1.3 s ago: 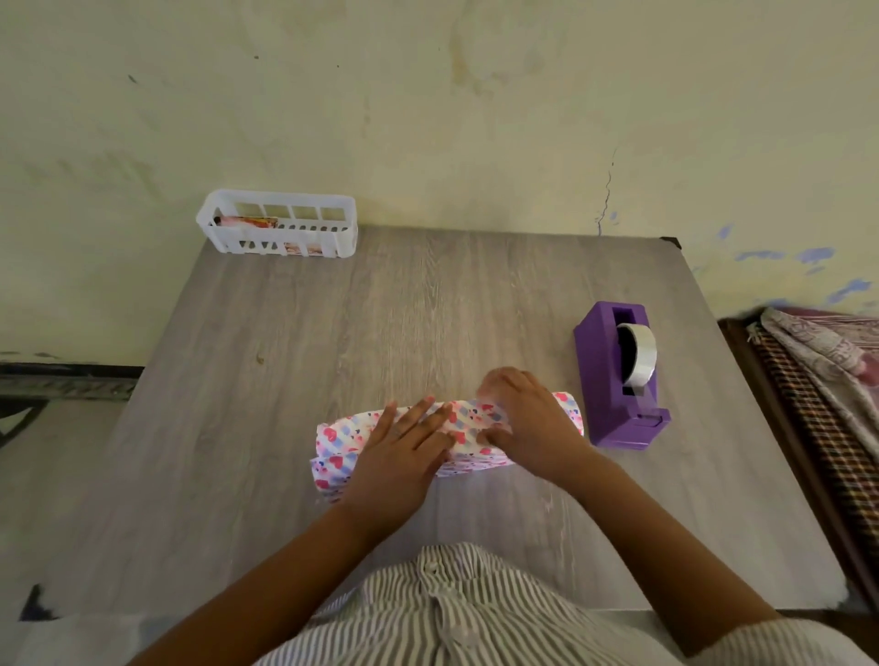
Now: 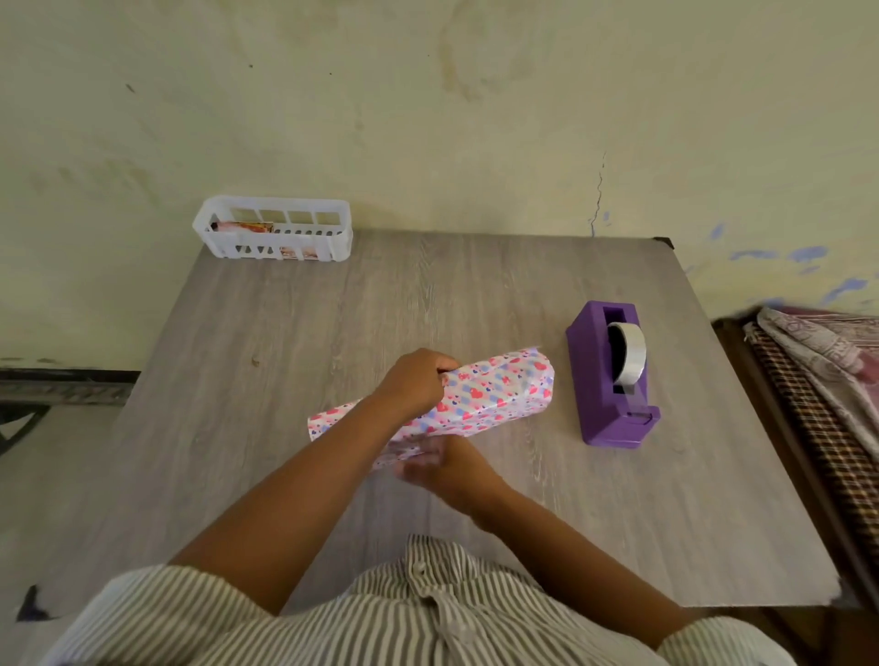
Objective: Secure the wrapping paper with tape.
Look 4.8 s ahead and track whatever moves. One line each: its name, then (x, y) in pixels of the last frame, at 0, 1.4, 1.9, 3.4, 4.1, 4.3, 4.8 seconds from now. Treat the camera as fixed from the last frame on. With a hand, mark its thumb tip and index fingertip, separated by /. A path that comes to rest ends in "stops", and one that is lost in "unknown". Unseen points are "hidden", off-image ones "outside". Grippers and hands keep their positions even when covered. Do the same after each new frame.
box in heart-patterned wrapping paper: (434, 411) (439, 424) (442, 428) (436, 430) (439, 425) stops
piece of clear tape: hidden hidden hidden (618, 420) (489, 414) (459, 406) (458, 401)
left hand: (441, 372)/(457, 362) (462, 437)/(455, 397) (467, 428)/(465, 380) (462, 437)/(456, 390) (471, 449)/(444, 358) (461, 444)/(432, 353) (453, 432)/(458, 371)
right hand: (394, 470)/(393, 450) (628, 396)/(630, 405) (635, 406)/(640, 406) (618, 421)/(616, 425) (491, 404)/(523, 348) (459, 400)/(484, 369) (452, 392)/(495, 369)

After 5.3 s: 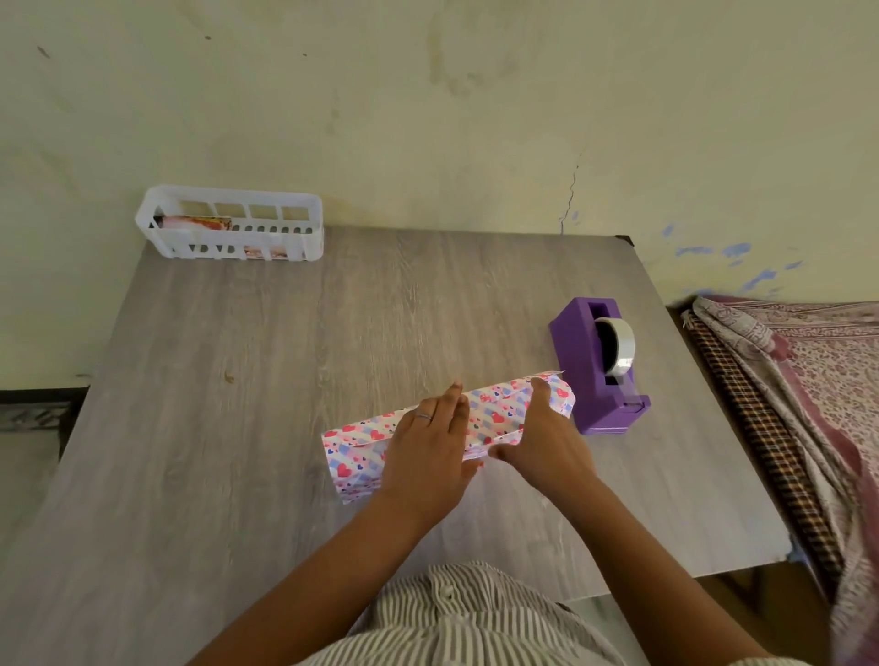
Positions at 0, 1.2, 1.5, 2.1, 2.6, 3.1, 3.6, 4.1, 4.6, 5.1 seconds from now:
box in heart-patterned wrapping paper: (449, 431) (480, 414) (481, 413) (479, 413) (477, 416) (477, 419) (475, 417) (471, 417) (477, 411) (479, 412)
piece of clear tape: hidden hidden hidden (627, 406) (623, 454) (593, 417) (539, 383) (534, 382) hidden hidden
left hand: (483, 445)/(465, 383) (503, 460)/(516, 398) (516, 435)/(539, 366) (509, 431)/(538, 365) (509, 430)/(537, 365) (515, 428)/(540, 365) (524, 421)/(539, 354) (525, 424)/(536, 368) (530, 423)/(549, 361) (536, 426)/(548, 362)
right hand: (481, 435)/(532, 377) (622, 390)/(619, 391) (634, 398)/(637, 395) (628, 413)/(624, 430) (628, 458)/(620, 458) (595, 406)/(630, 368) (547, 377)/(587, 355) (539, 377)/(588, 350) (623, 398)/(637, 390) (625, 393)/(629, 395)

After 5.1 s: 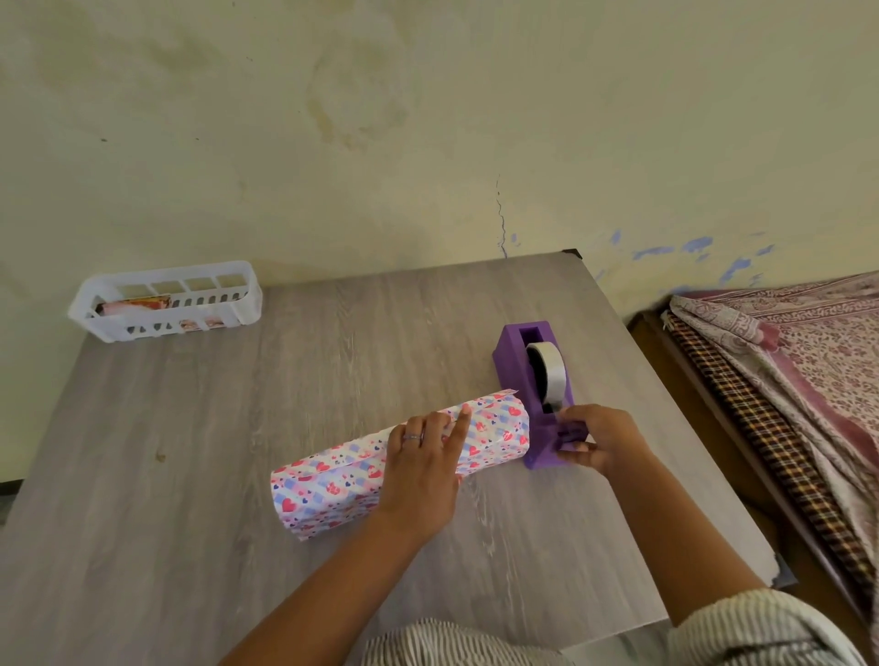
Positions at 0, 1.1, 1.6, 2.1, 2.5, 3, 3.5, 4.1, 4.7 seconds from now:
piece of clear tape: hidden (568, 435) (573, 460) (528, 467) (464, 477) (384, 457) (377, 463) hidden hidden
left hand: (467, 467)/(466, 399) (462, 472)/(464, 402) (462, 474)/(464, 402) (434, 466)/(431, 419) (372, 502)/(360, 458) (369, 510)/(359, 470) (371, 491)/(362, 455) (376, 487)/(364, 445) (445, 458)/(433, 375)
right hand: (557, 420)/(561, 421) (570, 447)/(568, 456) (571, 464)/(570, 475) (530, 474)/(526, 454) (464, 467)/(469, 439) (380, 455)/(406, 414) (373, 461)/(408, 420) (410, 483)/(460, 405) (447, 530)/(461, 499)

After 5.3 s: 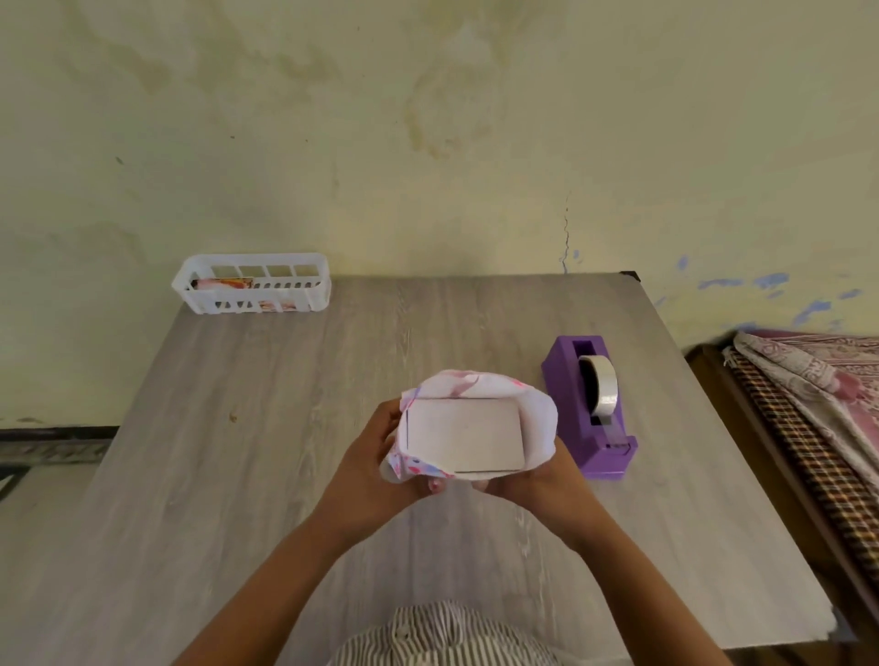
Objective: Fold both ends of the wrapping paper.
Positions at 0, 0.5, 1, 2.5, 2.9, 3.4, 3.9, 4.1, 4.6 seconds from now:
box in heart-patterned wrapping paper: (468, 433) (456, 439) (433, 468) (440, 428) (449, 421) (453, 420) stops
left hand: (453, 474)/(433, 400) (433, 446)/(418, 405) (403, 481)/(397, 442) (392, 392)/(401, 417) (451, 442)/(456, 396) (468, 488)/(446, 423) (475, 501)/(454, 418) (474, 504)/(454, 422) (475, 509)/(455, 429)
right hand: (464, 474)/(482, 405) (470, 446)/(469, 409) (443, 488)/(452, 437) (481, 401)/(469, 396) (489, 395)/(482, 392) (534, 346)/(529, 341) (617, 429)/(620, 435) (597, 433)/(607, 436) (599, 425)/(605, 430)

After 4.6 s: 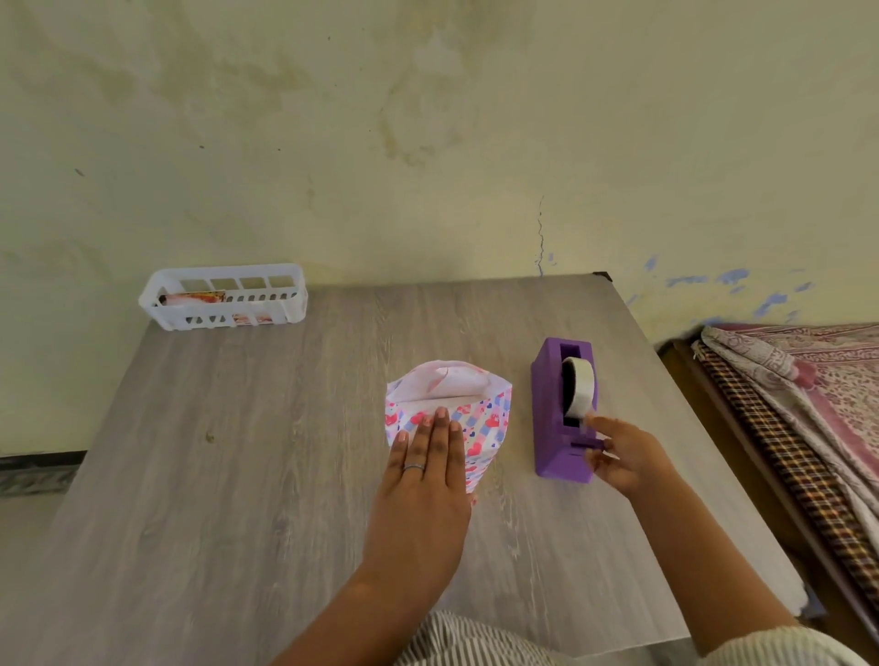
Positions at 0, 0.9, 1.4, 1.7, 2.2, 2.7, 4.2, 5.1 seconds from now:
piece of clear tape: hidden (581, 450) (586, 479) (564, 438) (470, 385) (450, 404) (431, 401) (444, 406)
left hand: (465, 514)/(441, 435) (432, 513)/(441, 432) (440, 498)/(442, 430) (440, 477)/(443, 426) (441, 525)/(449, 433) (451, 520)/(441, 446) (450, 515)/(443, 449) (454, 521)/(440, 428)
right hand: (580, 423)/(587, 428) (571, 465)/(573, 460) (588, 483)/(586, 491) (567, 449)/(561, 438) (479, 380)/(472, 383) (449, 394)/(449, 393) (452, 412)/(429, 387) (453, 415)/(453, 407)

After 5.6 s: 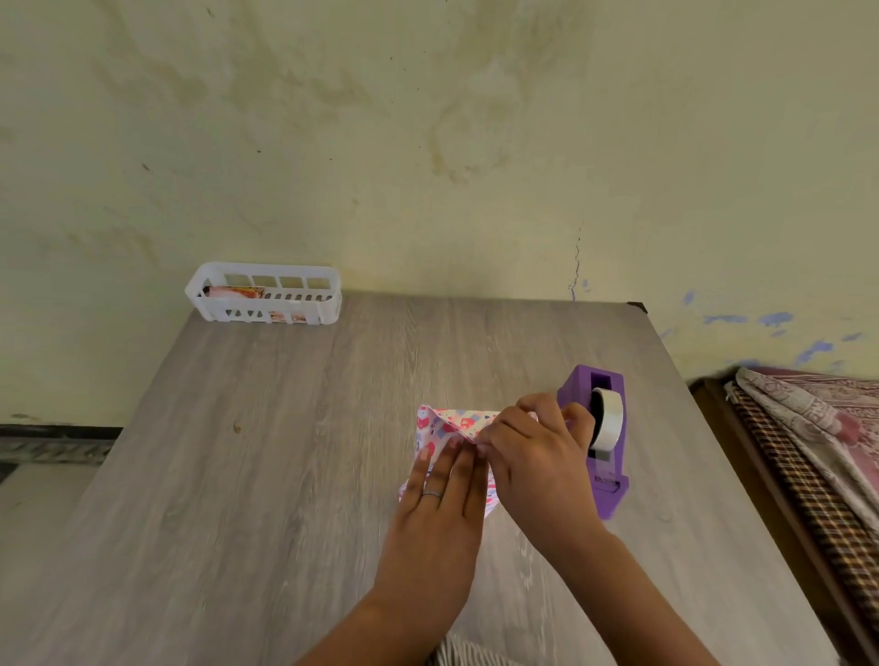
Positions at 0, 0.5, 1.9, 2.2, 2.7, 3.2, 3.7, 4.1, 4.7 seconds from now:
box in heart-patterned wrapping paper: (464, 457) (470, 465) (490, 437) (499, 442) (505, 450) (499, 452) (506, 455) (508, 454) (498, 446)
piece of clear tape: hidden hidden hidden hidden hidden (634, 476) (622, 482) (608, 474) (542, 468)
left hand: (465, 532)/(472, 455) (450, 467)/(454, 415) (486, 467)/(491, 436) (479, 494)/(492, 453) (512, 560)/(512, 464) (494, 540)/(498, 447) (510, 466)/(515, 397) (509, 452)/(521, 394) (503, 463)/(517, 405)
right hand: (493, 439)/(492, 443) (483, 459)/(488, 452) (542, 440)/(547, 413) (603, 477)/(629, 473) (616, 472)/(614, 471) (632, 492)/(648, 501) (621, 492)/(626, 507) (607, 472)/(611, 483) (539, 455)/(590, 377)

